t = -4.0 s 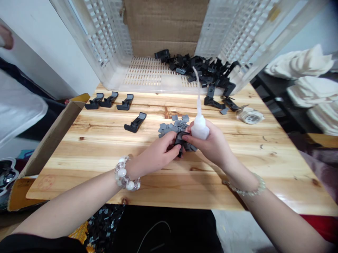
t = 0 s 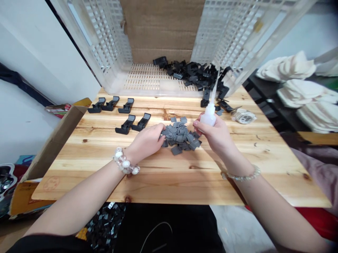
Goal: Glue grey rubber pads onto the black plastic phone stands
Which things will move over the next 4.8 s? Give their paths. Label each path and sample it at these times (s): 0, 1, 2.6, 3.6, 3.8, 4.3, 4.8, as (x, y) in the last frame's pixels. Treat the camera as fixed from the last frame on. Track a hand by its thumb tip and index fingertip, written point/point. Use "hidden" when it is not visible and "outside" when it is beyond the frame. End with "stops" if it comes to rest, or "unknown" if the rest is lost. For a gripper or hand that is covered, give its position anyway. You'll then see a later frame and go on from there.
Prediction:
white glue bottle with long nozzle: (209, 116) (160, 113) (163, 116) (163, 114) (164, 112) (177, 123) (202, 120)
bunch of black plastic phone stands: (196, 74) (195, 71) (192, 75) (211, 100) (213, 103) (219, 88) (219, 88)
left hand: (163, 136)/(166, 132) (164, 117)/(166, 119) (164, 118)/(167, 122) (165, 118)/(167, 122) (167, 118)/(167, 123) (175, 132)/(179, 127) (166, 129)/(170, 129)
right hand: (192, 122)/(200, 120) (175, 81)/(178, 71) (185, 66)/(188, 63) (197, 90)/(196, 86) (202, 92)/(200, 89) (171, 127)/(172, 128) (196, 123)/(205, 121)

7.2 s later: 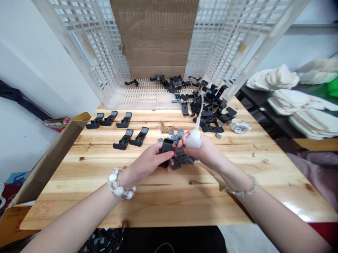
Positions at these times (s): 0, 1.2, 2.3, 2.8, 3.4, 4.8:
white glue bottle with long nozzle: (194, 139) (194, 141) (194, 146) (187, 153) (200, 135) (226, 126)
black plastic phone stand: (167, 151) (165, 152) (170, 156) (170, 157) (168, 153) (169, 159)
grey rubber pad: (180, 152) (178, 153) (176, 157) (172, 161) hidden hidden
left hand: (177, 153)/(176, 152) (173, 155)/(172, 145) (180, 166)/(178, 152) (176, 164)/(178, 153) (175, 152)/(178, 147) (173, 155)/(177, 153)
right hand: (182, 152)/(183, 146) (180, 153)/(183, 145) (178, 155)/(182, 151) (174, 159)/(177, 157) (190, 134)/(196, 133) (217, 125)/(223, 123)

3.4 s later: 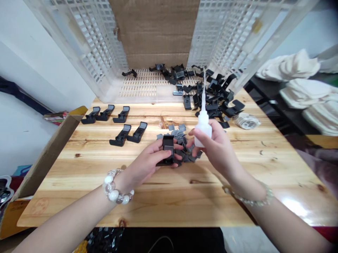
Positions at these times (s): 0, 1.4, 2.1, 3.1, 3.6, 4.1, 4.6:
white glue bottle with long nozzle: (203, 132) (235, 122) (234, 125) (235, 136) (233, 145) (225, 120) (201, 136)
black plastic phone stand: (167, 150) (168, 156) (169, 158) (170, 160) (169, 160) (169, 148) (169, 147)
left hand: (175, 150)/(178, 144) (173, 153)/(177, 151) (175, 157)/(179, 156) (178, 157)/(179, 158) (176, 156)/(178, 158) (173, 146)/(177, 146) (174, 146)/(177, 145)
right hand: (192, 130)/(199, 129) (224, 120)/(231, 118) (220, 124)/(228, 120) (216, 133)/(225, 128) (213, 142)/(223, 135) (220, 120)/(228, 119) (192, 136)/(192, 135)

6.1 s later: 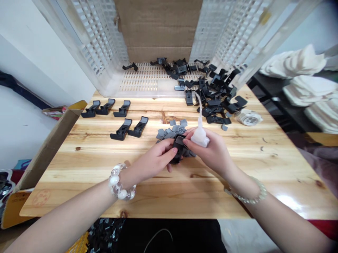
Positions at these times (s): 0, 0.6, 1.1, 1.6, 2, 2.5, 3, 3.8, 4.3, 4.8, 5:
white glue bottle with long nozzle: (200, 136) (194, 145) (191, 148) (198, 137) (197, 141) (198, 143) (200, 135) (199, 130) (194, 133) (201, 129) (233, 110)
black plastic phone stand: (177, 148) (176, 152) (173, 156) (173, 154) (174, 156) (175, 156) (110, 114) (90, 129) stops
grey rubber pad: (180, 141) (178, 143) (176, 143) (175, 143) (155, 131) (132, 118) (112, 106) (99, 121) stops
left hand: (181, 149)/(183, 148) (180, 149)/(182, 146) (180, 146)/(180, 147) (179, 144)/(179, 147) (179, 147)/(181, 147) (179, 146)/(180, 150) (118, 106)/(114, 110) (166, 140)/(166, 138) (169, 140)/(169, 138) (169, 140)/(172, 142) (171, 146)/(173, 148)
right hand: (184, 140)/(187, 139) (184, 145)/(184, 143) (180, 148)/(182, 146) (180, 143)/(187, 142) (181, 146)/(187, 144) (181, 147)/(186, 145) (183, 139)/(189, 139) (184, 137)/(190, 135) (183, 141)/(182, 137) (189, 132)/(193, 130) (217, 115)/(220, 115)

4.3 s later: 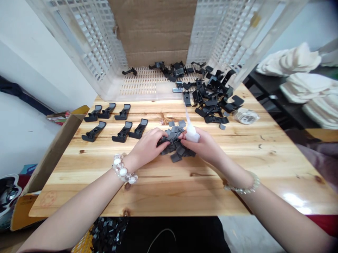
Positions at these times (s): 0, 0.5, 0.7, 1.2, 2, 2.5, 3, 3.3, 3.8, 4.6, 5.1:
white glue bottle with long nozzle: (192, 134) (199, 129) (229, 109) (219, 115) (215, 116) (197, 133) (192, 142) (200, 136) (197, 139) (198, 139) (194, 137)
black plastic phone stand: hidden hidden hidden (216, 121) (206, 124) (179, 139) (173, 131) (166, 123) (160, 140) (166, 139) (170, 141)
left hand: (169, 141)/(169, 139) (168, 140)/(171, 142) (170, 147)/(172, 148) (166, 140)/(167, 141) (172, 147)/(173, 146) (179, 157)/(178, 155) (175, 146)/(176, 143) (165, 142)/(174, 130) (158, 129)/(159, 136) (167, 137)/(168, 137) (173, 143)/(172, 140)
right hand: (181, 141)/(181, 138) (187, 133)/(191, 130) (214, 115)/(217, 115) (217, 123)/(219, 120) (199, 124)/(207, 119) (181, 142)/(187, 136) (175, 148)/(180, 144) (180, 144)/(183, 140) (179, 150)/(182, 146) (179, 149)/(183, 145) (178, 144)/(180, 138)

